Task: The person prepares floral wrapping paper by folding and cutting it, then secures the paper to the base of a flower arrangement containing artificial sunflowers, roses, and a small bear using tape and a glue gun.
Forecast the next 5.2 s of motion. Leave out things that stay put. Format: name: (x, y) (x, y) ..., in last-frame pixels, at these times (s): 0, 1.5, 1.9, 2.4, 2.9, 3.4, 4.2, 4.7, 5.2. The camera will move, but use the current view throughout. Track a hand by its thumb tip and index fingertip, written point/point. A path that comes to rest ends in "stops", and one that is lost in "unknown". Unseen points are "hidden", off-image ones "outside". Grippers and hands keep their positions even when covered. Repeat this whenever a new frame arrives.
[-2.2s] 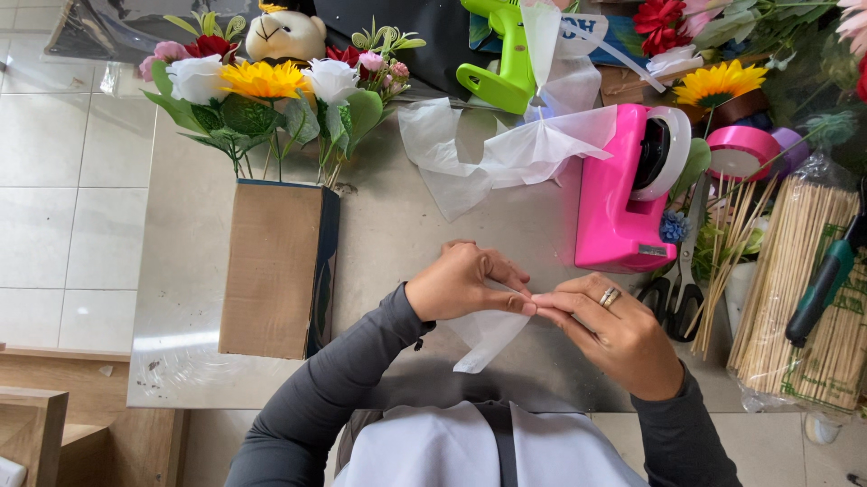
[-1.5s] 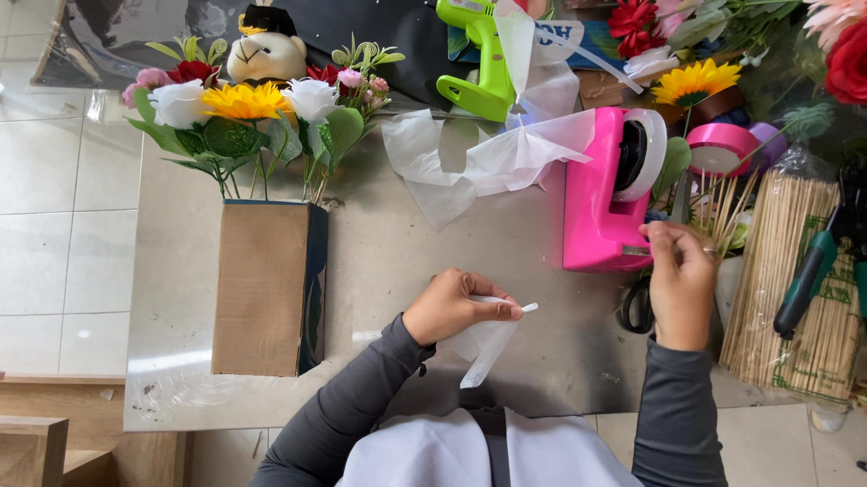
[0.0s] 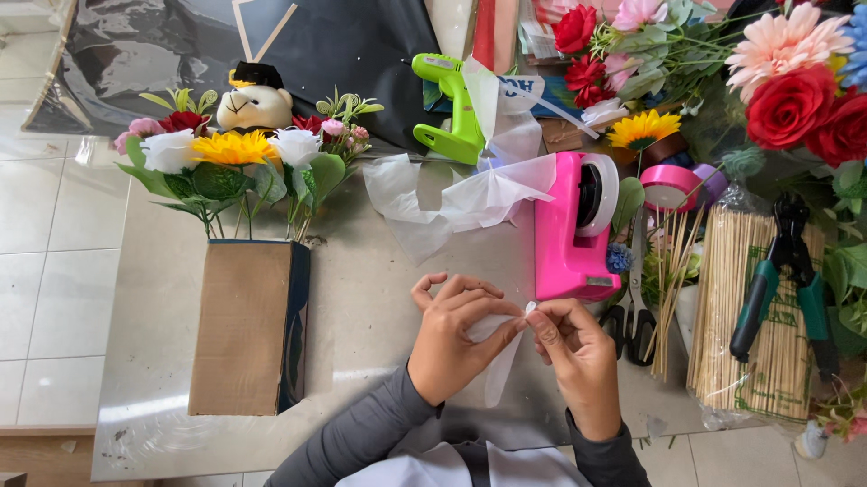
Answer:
white wrapping paper piece: (501, 354) (508, 405) (487, 396) (496, 379) (500, 366) (469, 382) (494, 397) (509, 339) (489, 192)
left hand: (527, 323)/(520, 320) (520, 351)/(520, 357) (507, 347)/(518, 362) (515, 345)/(515, 368) (520, 335)/(507, 335) (510, 350)/(518, 368) (511, 351)/(519, 349) (433, 224)/(420, 229) (390, 207)/(388, 209)
right hand: (535, 319)/(534, 324) (534, 352)/(535, 349) (525, 355)/(519, 354) (526, 341)/(530, 352) (528, 331)/(527, 333) (523, 348)/(519, 351) (525, 339)/(515, 338) (525, 292)/(549, 306) (547, 111)/(567, 100)

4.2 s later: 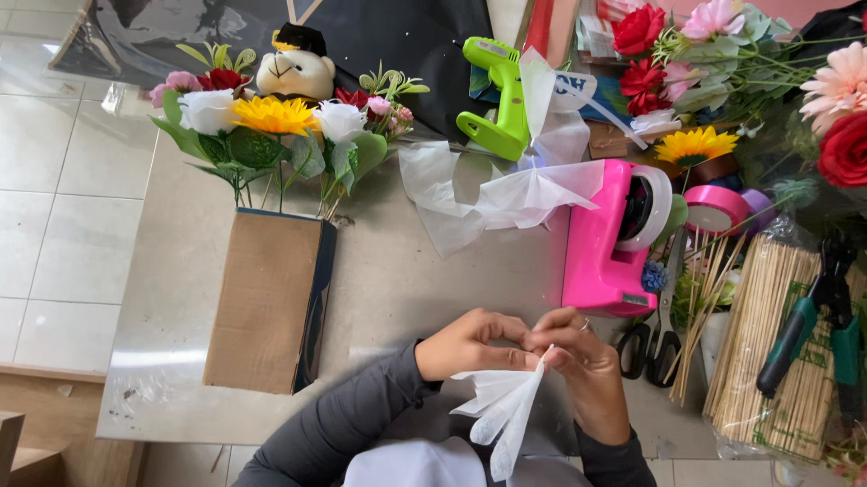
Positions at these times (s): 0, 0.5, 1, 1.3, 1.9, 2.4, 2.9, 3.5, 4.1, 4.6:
white wrapping paper piece: (505, 406) (528, 350) (527, 198) stops
white wrapping paper piece: (438, 198) (438, 198) (438, 211) (469, 224) (454, 287) (543, 271) (483, 293) (474, 279) (524, 249) (585, 303)
left hand: (533, 364)/(540, 362) (466, 224)/(449, 227) (421, 201)/(418, 202) (426, 226)/(426, 222) (461, 374)/(466, 223) (445, 264)/(458, 242) (536, 289)/(550, 311) (517, 275)/(505, 296) (521, 303)/(529, 316) (537, 345)/(543, 357)
right hand: (549, 353)/(537, 350) (554, 306)/(577, 322) (601, 123)/(621, 114) (492, 229)/(491, 215) (505, 303)/(508, 294) (595, 283)/(591, 262) (533, 322)/(533, 308) (526, 315)/(529, 311) (536, 337)/(547, 314) (590, 267)/(563, 291)

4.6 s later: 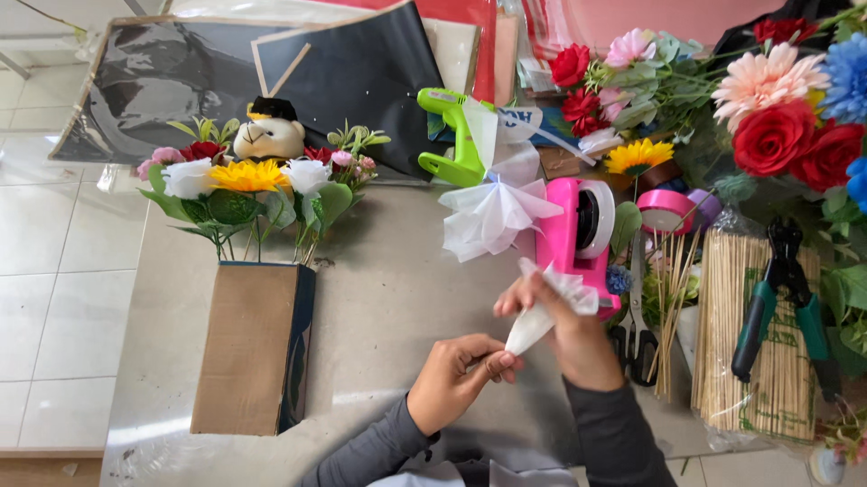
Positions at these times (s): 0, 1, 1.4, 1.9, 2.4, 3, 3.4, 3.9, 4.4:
white wrapping paper piece: (547, 304) (469, 296) (485, 294) (498, 300) (486, 306) (522, 338) (548, 314) (569, 344) (504, 334)
left hand: (510, 351)/(520, 362) (477, 336)/(485, 340) (497, 342)/(494, 368) (501, 350)/(503, 373) (497, 360)/(502, 358) (499, 403)/(501, 371) (507, 367)/(504, 362) (502, 375)/(485, 392) (509, 384)/(492, 363)
right hand: (546, 271)/(528, 297) (610, 327)/(606, 337) (520, 373)/(525, 375) (510, 357)/(519, 370) (513, 357)/(515, 363) (510, 399)/(515, 363) (516, 360)/(516, 366) (510, 375)/(504, 367) (486, 382)/(484, 380)

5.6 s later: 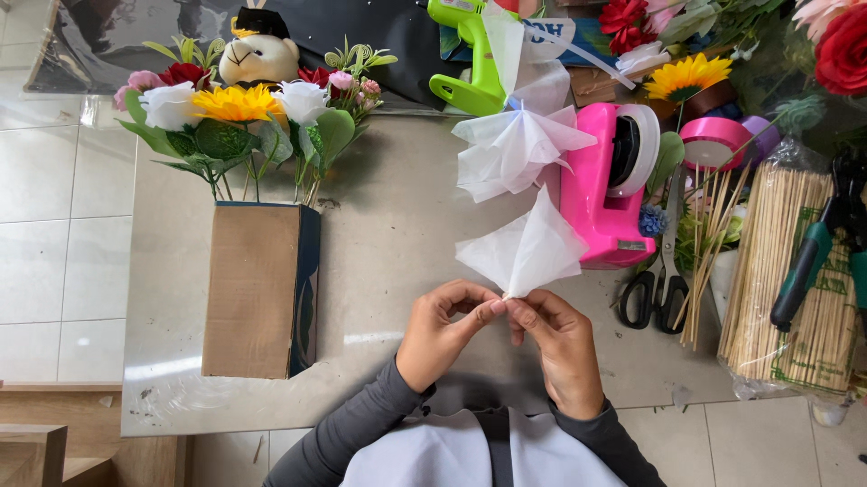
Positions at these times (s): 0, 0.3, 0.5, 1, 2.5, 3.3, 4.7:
white wrapping paper piece: (516, 150) (516, 150) (516, 150) (516, 150) (488, 167) (466, 212) (487, 216)
white wrapping paper piece: (526, 250) (541, 275) (575, 298) (497, 272) (406, 253) (406, 197) (241, 286)
white wrapping paper piece: (524, 68) (524, 68) (524, 68) (524, 68) (519, 76) (506, 171) hidden
flower arrangement with bear on cardboard base: (259, 204) (259, 204) (259, 204) (259, 204) (259, 204) (259, 204) (328, 232)
left hand: (502, 305)/(500, 312) (497, 317)/(493, 332) (491, 306)/(492, 312) (481, 289)/(500, 317) (418, 282)/(389, 245) (421, 214)/(380, 220) (219, 355)/(193, 321)
right hand: (512, 305)/(508, 312) (508, 319)/(496, 315) (511, 320)/(504, 307) (483, 330)/(512, 341) (508, 179)/(509, 144) (484, 248)/(474, 222) (364, 363)/(352, 328)

